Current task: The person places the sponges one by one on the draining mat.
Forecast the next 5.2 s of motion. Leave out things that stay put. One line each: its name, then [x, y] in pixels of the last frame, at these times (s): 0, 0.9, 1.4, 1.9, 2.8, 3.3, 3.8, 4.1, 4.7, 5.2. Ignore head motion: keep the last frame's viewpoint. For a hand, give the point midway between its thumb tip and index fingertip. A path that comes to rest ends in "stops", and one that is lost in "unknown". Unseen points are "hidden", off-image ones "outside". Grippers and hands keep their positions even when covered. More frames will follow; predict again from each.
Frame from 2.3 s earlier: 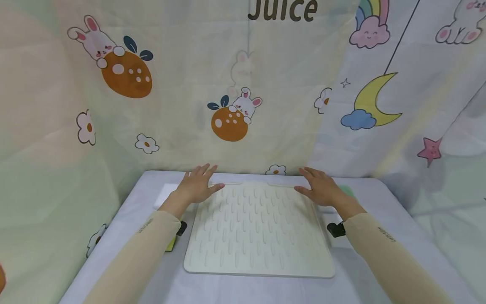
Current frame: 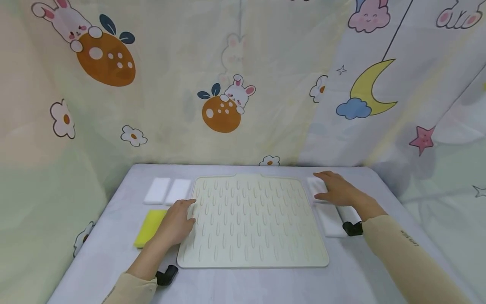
white sponge: [317, 188] [317, 188] [317, 188] [317, 189] [317, 189] [316, 188] [313, 186] [310, 186] [301, 188] [295, 190]
right hand: [316, 185] [318, 189] [316, 190] [314, 190] [314, 190] [313, 189] [311, 186] [307, 186] [298, 188] [291, 189]

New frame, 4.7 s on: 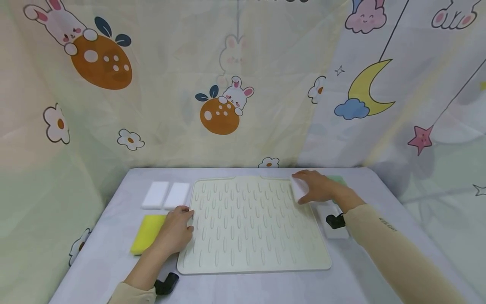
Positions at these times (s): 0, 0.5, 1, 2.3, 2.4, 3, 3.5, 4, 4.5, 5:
right hand: [298, 189] [291, 191] [289, 192] [288, 193] [288, 193] [298, 194] [312, 201] [322, 209] [326, 219] [327, 223]

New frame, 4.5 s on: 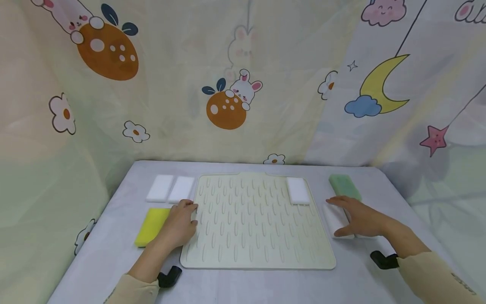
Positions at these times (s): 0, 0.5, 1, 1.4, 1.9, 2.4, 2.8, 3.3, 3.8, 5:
white sponge: [339, 221] [339, 221] [337, 222] [336, 221] [333, 219] [326, 219] [319, 219] [313, 221] hidden [308, 227]
right hand: [333, 219] [333, 223] [333, 224] [333, 222] [330, 220] [324, 220] [316, 221] [310, 223] unknown

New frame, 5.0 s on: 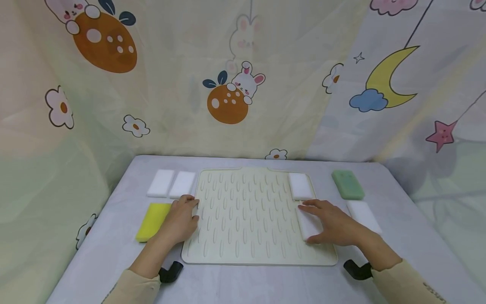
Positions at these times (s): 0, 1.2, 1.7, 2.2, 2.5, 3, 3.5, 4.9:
right hand: [305, 225] [315, 221] [332, 214] [347, 214] [352, 217] stops

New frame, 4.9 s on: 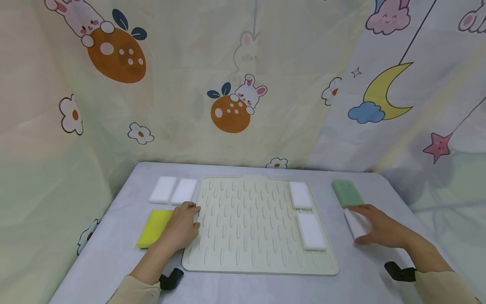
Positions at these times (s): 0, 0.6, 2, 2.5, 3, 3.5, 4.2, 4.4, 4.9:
white sponge: [358, 225] [351, 219] [311, 195] [298, 190] [289, 190] [280, 192] stops
right hand: [354, 227] [343, 221] [304, 195] [292, 191] [283, 190] [274, 191] [270, 194] stops

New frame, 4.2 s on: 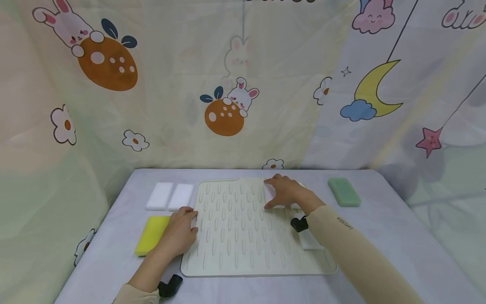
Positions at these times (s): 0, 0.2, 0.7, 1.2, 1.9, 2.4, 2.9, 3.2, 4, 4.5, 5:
right hand: [266, 195] [267, 195] [266, 196] [267, 195] [284, 187] [305, 185] [323, 187] [331, 189] [341, 192] stops

